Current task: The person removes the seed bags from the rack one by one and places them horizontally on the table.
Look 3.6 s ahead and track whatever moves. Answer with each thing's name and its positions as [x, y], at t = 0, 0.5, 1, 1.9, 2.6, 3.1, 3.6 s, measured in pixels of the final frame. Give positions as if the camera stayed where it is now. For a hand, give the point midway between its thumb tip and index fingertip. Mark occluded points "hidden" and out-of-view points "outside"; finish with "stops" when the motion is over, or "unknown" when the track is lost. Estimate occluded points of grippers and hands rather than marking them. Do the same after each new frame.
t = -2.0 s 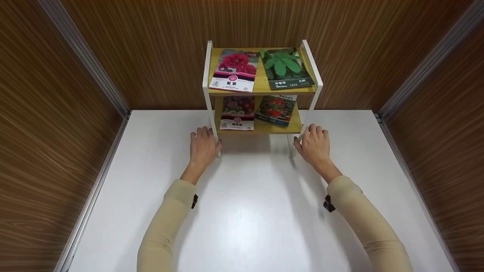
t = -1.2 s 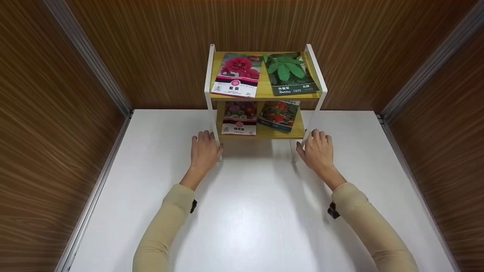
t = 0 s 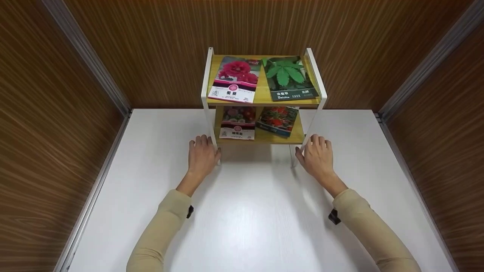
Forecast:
left hand: [218, 143] [219, 145] [221, 146] [229, 129] [236, 108] [232, 100] [233, 97]
right hand: [308, 145] [306, 144] [308, 142] [293, 132] [261, 113] [256, 102] [253, 99]

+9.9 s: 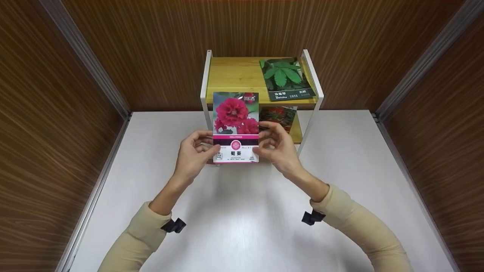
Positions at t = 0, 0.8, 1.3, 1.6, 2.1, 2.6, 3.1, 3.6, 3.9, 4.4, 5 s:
pink hollyhock seed bag: [236, 127] [229, 146] [224, 157] [219, 165] [209, 174] [201, 178] [192, 179] [187, 182] [183, 185] [178, 189] [175, 192]
left hand: [221, 139] [215, 157] [210, 168] [206, 174] [196, 183] [189, 187] [181, 187] [175, 190] [173, 191] [168, 196] [164, 200]
right hand: [261, 135] [253, 154] [247, 164] [242, 171] [231, 181] [222, 184] [213, 184] [207, 186] [205, 189] [200, 193] [196, 196]

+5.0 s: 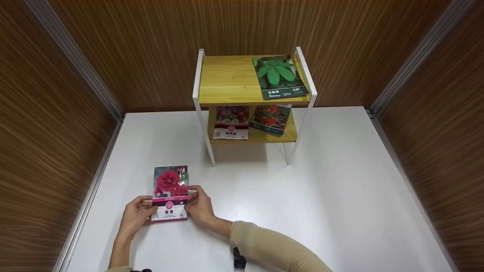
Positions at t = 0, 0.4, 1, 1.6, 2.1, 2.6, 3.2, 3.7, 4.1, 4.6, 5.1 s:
pink hollyhock seed bag: [170, 193] [168, 195] [166, 197] [164, 199] [163, 203] [162, 204] [155, 205] stops
left hand: [160, 201] [159, 203] [157, 205] [156, 205] [156, 205] [155, 204] [164, 197] [176, 187] [187, 181] [205, 175] [223, 166]
right hand: [192, 196] [190, 198] [188, 200] [188, 201] [187, 202] [189, 201] [198, 195] [205, 191] [215, 183] [232, 173] [248, 164]

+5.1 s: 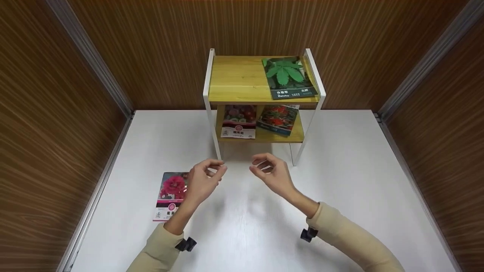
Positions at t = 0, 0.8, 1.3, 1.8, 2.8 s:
left hand: [230, 164] [255, 142] [270, 129] [280, 115] [285, 99]
right hand: [255, 163] [277, 142] [289, 127] [296, 112] [296, 95]

